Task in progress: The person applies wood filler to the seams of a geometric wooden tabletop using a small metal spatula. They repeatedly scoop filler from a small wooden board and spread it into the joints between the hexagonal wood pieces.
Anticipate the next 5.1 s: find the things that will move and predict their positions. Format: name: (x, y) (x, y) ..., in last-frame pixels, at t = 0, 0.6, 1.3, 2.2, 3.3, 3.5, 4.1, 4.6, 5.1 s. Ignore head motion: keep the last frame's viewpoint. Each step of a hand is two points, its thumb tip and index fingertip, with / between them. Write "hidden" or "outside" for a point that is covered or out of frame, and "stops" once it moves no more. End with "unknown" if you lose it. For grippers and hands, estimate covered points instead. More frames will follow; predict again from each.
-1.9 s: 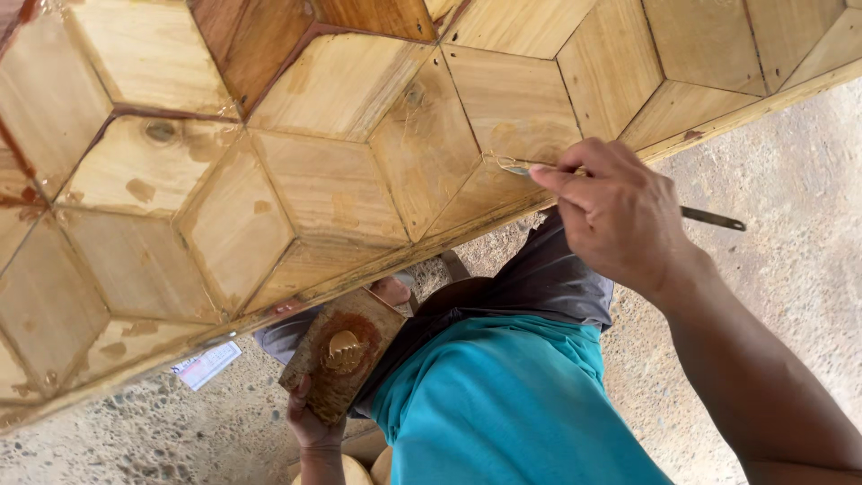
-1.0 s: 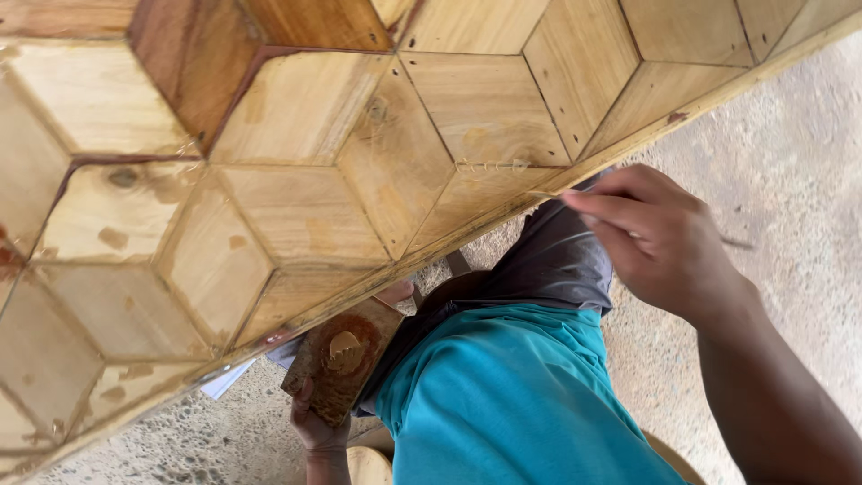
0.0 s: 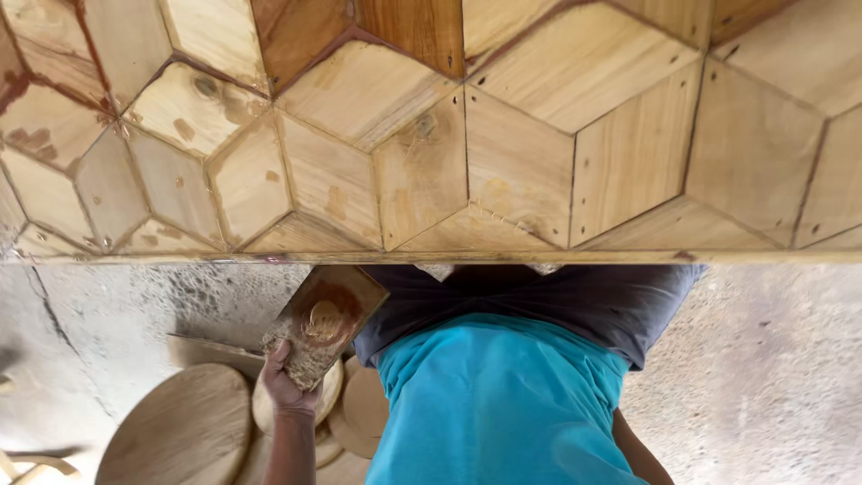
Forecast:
small wooden board with tan filler: (323, 325) (451, 319) (464, 318) (467, 305) (460, 312) (459, 313) (433, 309) (472, 317) (460, 328)
slim metal spatula: hidden hidden (572, 82) (604, 118) (550, 83) (604, 104) (596, 318) (626, 391) (652, 175)
left hand: (281, 317)/(294, 296) (409, 327)/(414, 306) (432, 335)/(435, 319) (438, 327)/(442, 307) (428, 331)/(436, 312) (429, 334)/(435, 314) (423, 381)/(407, 356) (451, 387)/(414, 356) (441, 359)/(429, 345)
right hand: (562, 346)/(557, 345) (733, 337)/(730, 328) (536, 122)/(506, 131) (578, 171)/(555, 193) (531, 134)/(503, 151) (578, 160)/(558, 181) (600, 322)/(575, 302) (585, 382)/(557, 376) (591, 188)/(567, 183)

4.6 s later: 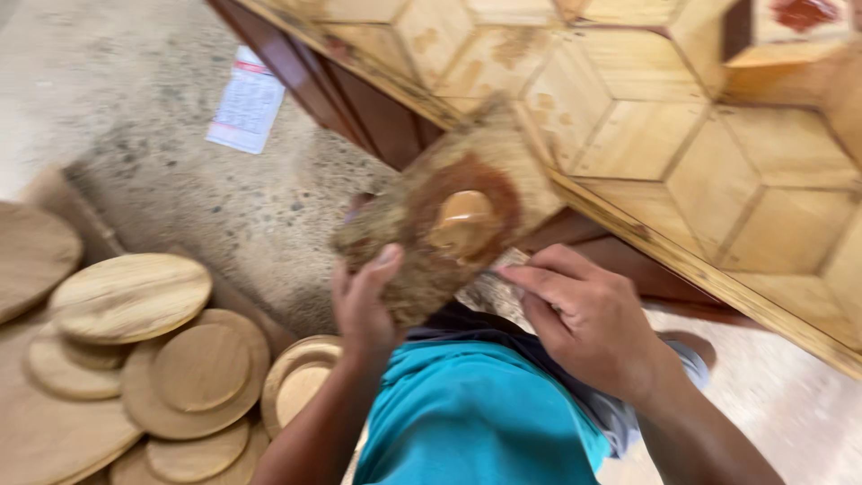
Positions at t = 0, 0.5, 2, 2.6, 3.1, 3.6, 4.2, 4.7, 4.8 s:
small wooden board with tan filler: (451, 216) (392, 288) (398, 289) (377, 278) (413, 199) (404, 252) (406, 273) stops
slim metal spatula: (566, 299) (647, 187) (669, 143) (665, 180) (530, 229) (549, 241) (618, 47) stops
left hand: (386, 267)/(373, 223) (357, 298)/(353, 286) (362, 292)/(373, 287) (335, 292)/(349, 279) (362, 245)/(364, 226) (345, 278)/(347, 259) (365, 264)/(372, 264) stops
right hand: (531, 283)/(515, 257) (599, 178)/(584, 166) (619, 184)/(598, 189) (642, 182)/(635, 152) (479, 232)/(457, 210) (527, 228)/(495, 211) (577, 86)/(550, 92) (581, 94)/(555, 102) (579, 93)/(554, 101)

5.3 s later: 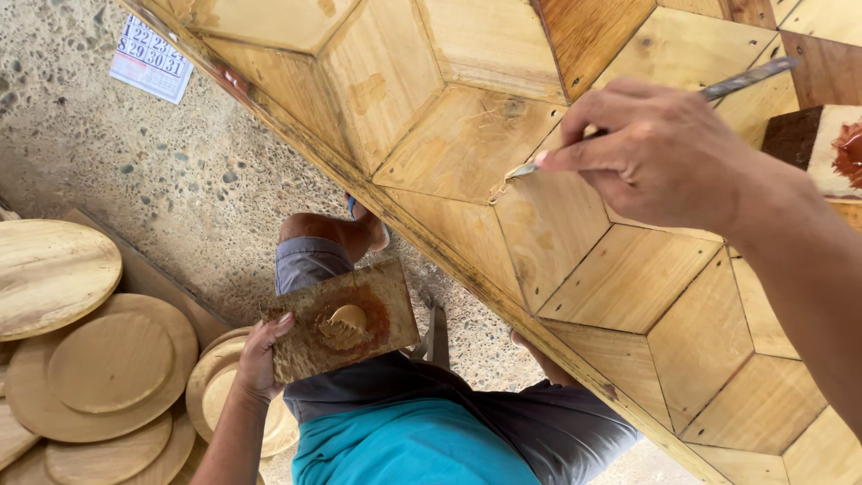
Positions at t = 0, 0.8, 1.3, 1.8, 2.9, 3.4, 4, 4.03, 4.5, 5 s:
slim metal spatula: (649, 119) (627, 208) (623, 249) (617, 258) (595, 262) (614, 230) (661, 211) (659, 213) (645, 222) (631, 243)
right hand: (588, 166)/(549, 176) (580, 204)/(556, 192) (549, 228)/(529, 217) (547, 233)/(528, 219) (554, 230)/(535, 217) (577, 214)/(559, 198) (580, 193)/(557, 183) (578, 197)/(555, 187) (574, 200)/(553, 189) (581, 206)/(556, 194)

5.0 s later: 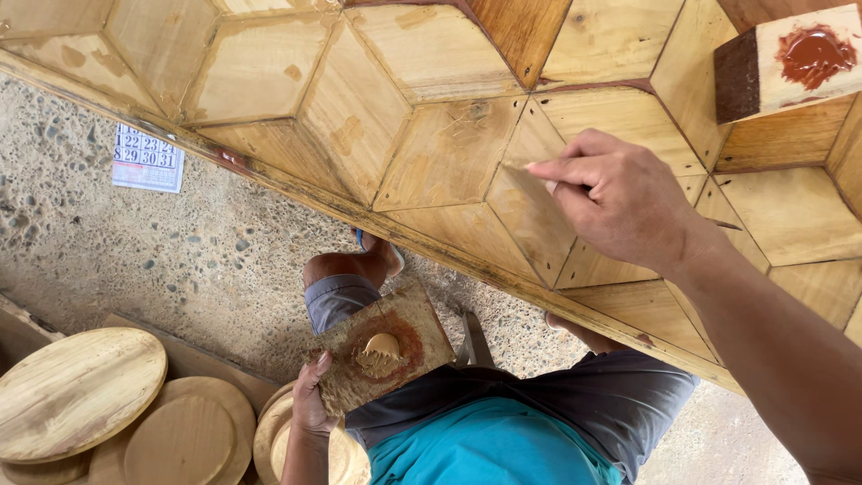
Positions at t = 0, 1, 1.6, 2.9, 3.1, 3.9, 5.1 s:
small wooden board with tan filler: (379, 350) (395, 308) (376, 349) (383, 339) stops
slim metal spatula: (622, 197) (559, 420) (610, 196) (650, 176) (652, 163) (622, 153) (607, 174)
left hand: (329, 341)/(338, 334) (313, 385)/(315, 355) (327, 346)/(337, 331) (341, 323)/(358, 313) stops
right hand: (566, 177)/(540, 173) (493, 410)/(464, 386) (564, 151)/(553, 132) (569, 162)/(545, 158) (576, 142)/(554, 137) (582, 141)/(554, 130) (570, 148)/(551, 136)

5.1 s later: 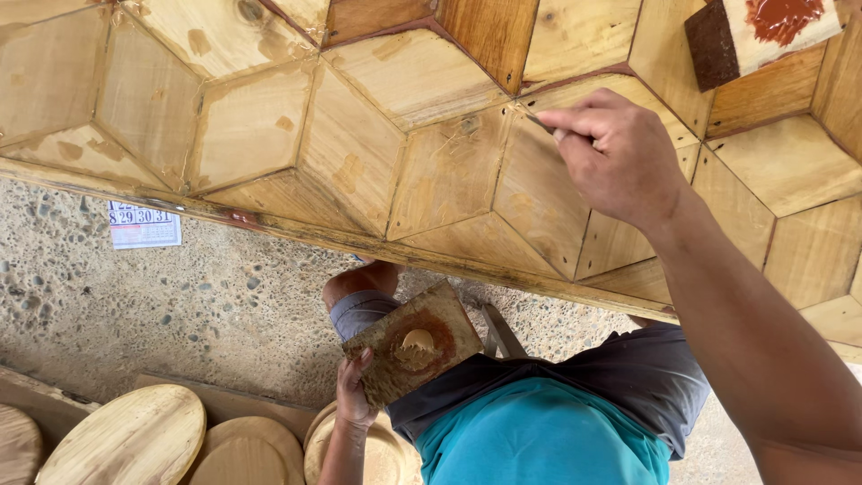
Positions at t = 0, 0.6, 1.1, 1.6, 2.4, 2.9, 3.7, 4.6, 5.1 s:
slim metal spatula: (599, 155) (619, 156) (607, 153) (602, 160) (605, 164) (603, 169) (610, 154) (625, 144) (622, 149)

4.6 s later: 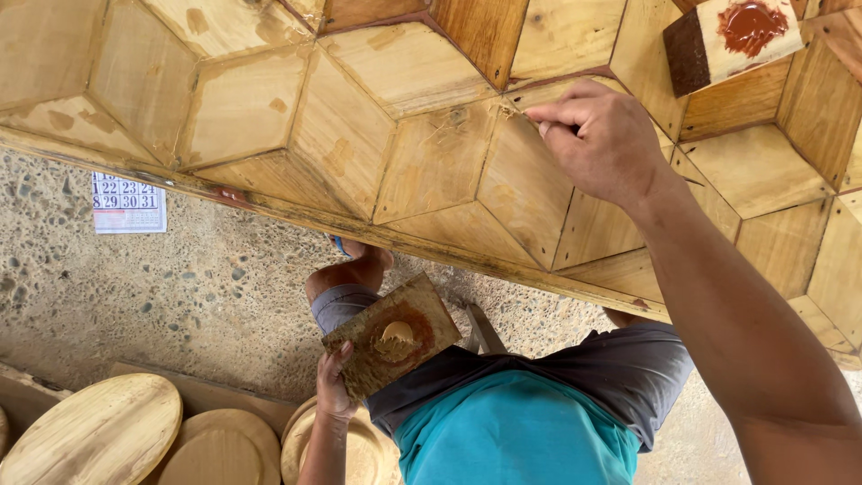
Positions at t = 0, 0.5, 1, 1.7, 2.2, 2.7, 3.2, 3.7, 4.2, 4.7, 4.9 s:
small wooden board with tan filler: (392, 337) (391, 336) (391, 335) (392, 336) (377, 350) (324, 355) (428, 324) (416, 324) (390, 355) (395, 324) (395, 328)
slim metal spatula: (603, 145) (601, 150) (612, 162) (603, 161) (620, 210) (581, 353) (604, 438) (589, 455) (665, 236) (610, 203) (603, 200)
left hand: (349, 332)/(356, 324) (351, 332)/(360, 323) (350, 331)/(359, 322) (351, 332)/(361, 322) (325, 353)/(338, 338) (268, 420)/(281, 407) (363, 392)/(357, 369) (358, 394)/(357, 371) (347, 370)/(350, 356) (358, 321)/(366, 308) (357, 321)/(369, 310)
right hand: (545, 124)/(530, 115) (544, 133)/(530, 122) (556, 135)/(543, 127) (549, 135)/(530, 130) (592, 191)/(575, 165) (541, 345)/(531, 310) (547, 430)/(532, 412) (523, 442)/(504, 423) (646, 199)/(629, 180) (579, 172)/(572, 151) (558, 168)/(550, 152)

